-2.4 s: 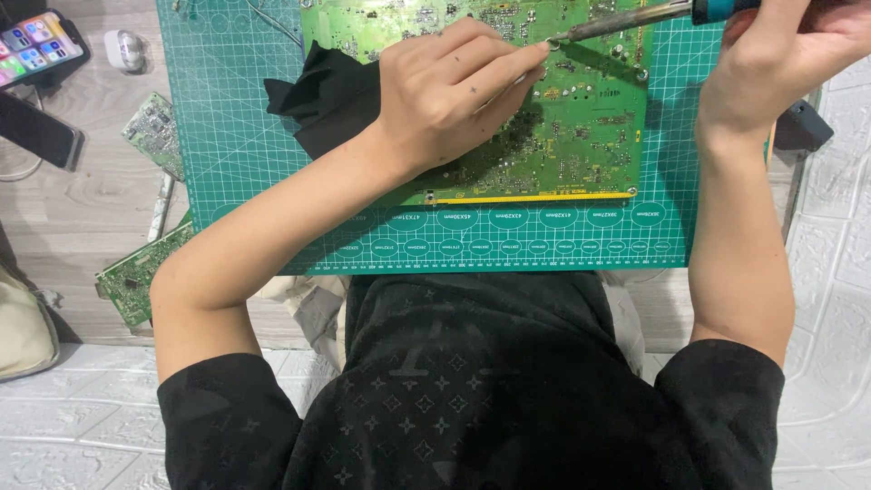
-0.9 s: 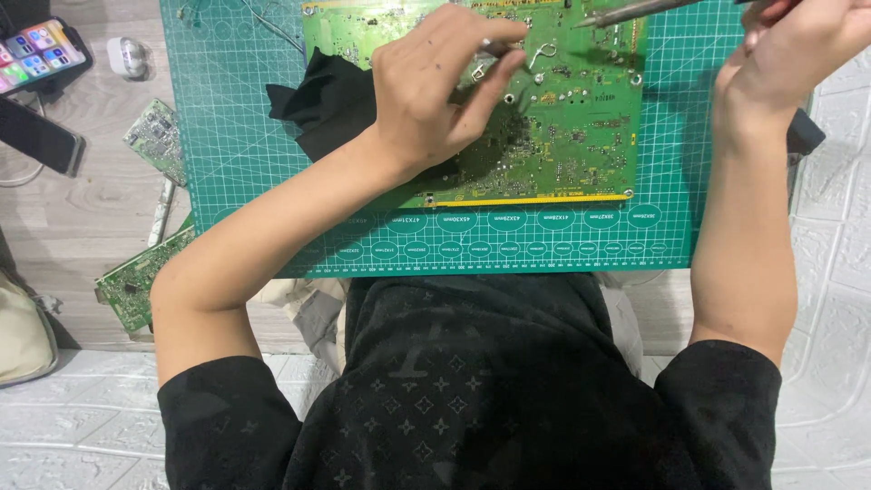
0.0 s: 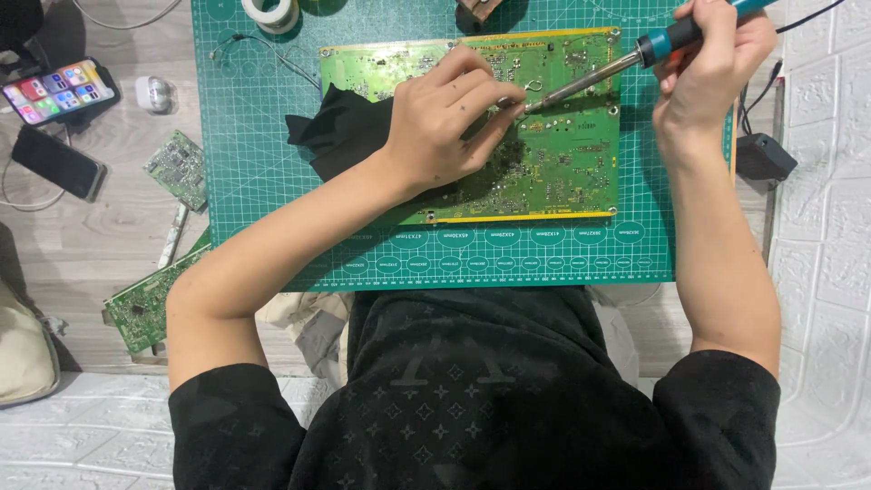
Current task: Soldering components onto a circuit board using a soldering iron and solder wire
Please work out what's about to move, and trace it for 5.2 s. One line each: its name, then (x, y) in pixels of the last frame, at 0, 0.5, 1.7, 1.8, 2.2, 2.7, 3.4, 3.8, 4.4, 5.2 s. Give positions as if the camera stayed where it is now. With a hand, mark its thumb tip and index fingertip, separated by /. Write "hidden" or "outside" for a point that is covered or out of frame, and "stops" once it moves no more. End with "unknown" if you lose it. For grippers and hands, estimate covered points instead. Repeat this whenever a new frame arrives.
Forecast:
curved metal tweezers: (485, 118) (485, 120) (491, 124) (491, 127) (490, 128) (487, 97) (493, 102) (496, 106) (493, 98) (494, 96)
right hand: (701, 1)/(684, 29) (704, 4)/(688, 34) outside/(691, 24) (700, 1)/(693, 26) (700, 3)/(702, 24) (695, 6)/(702, 33) (703, 4)/(710, 34) (705, 4)/(712, 41) (733, 7)/(735, 19) (704, 5)/(706, 31)

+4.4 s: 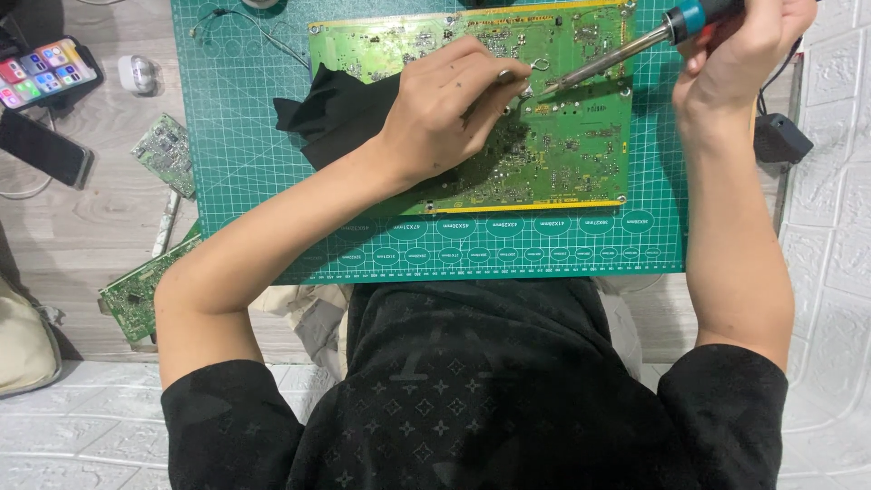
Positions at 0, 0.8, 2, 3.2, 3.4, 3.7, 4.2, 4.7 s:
soldering iron with teal and black handle: (672, 27) (653, 29) (672, 25) (664, 31) (659, 31) (665, 30) (659, 31) (673, 27)
right hand: outside outside/(727, 2) outside outside outside/(732, 5) outside outside outside

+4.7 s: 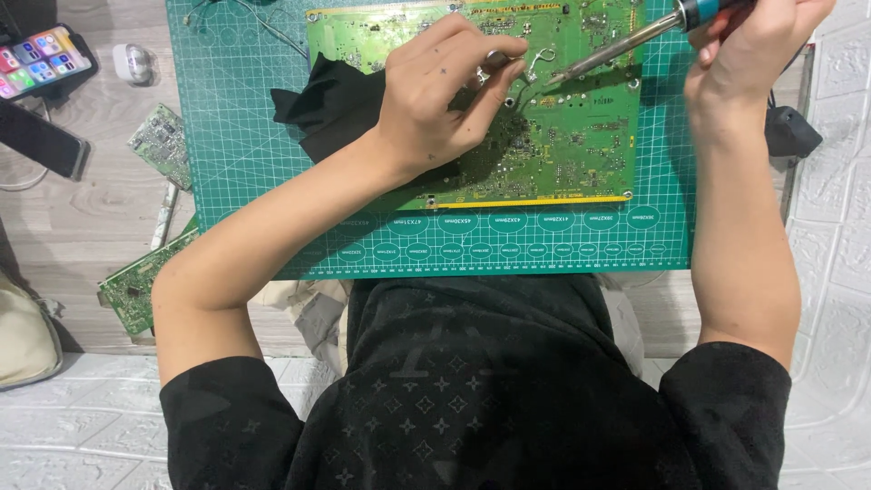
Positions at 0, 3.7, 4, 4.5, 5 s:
soldering iron with teal and black handle: (683, 15) (712, 25) (715, 22) (704, 17) (699, 18)
curved metal tweezers: (493, 60) (510, 110) (509, 110) (505, 108) (502, 107)
left hand: (521, 60)/(517, 53) (517, 93)/(537, 79) (524, 87)/(536, 75) stops
right hand: outside outside/(815, 13) outside/(815, 12) outside/(784, 11) outside/(755, 19)

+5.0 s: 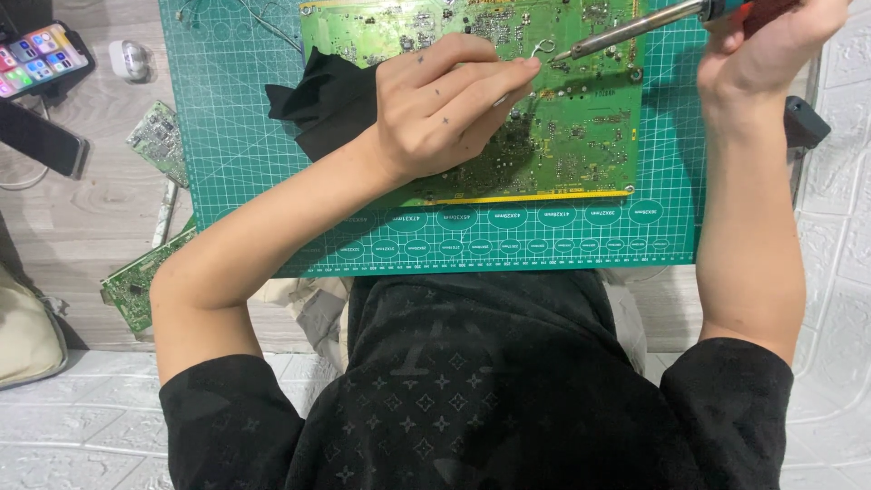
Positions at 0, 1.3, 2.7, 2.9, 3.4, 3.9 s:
soldering iron with teal and black handle: (705, 5) outside outside stops
curved metal tweezers: (499, 101) (479, 88) (491, 46) stops
left hand: (527, 82)/(532, 66) (517, 70)/(514, 50) (499, 53)/(499, 34) stops
right hand: outside/(763, 6) outside/(767, 8) outside outside outside/(771, 2) outside/(775, 3)

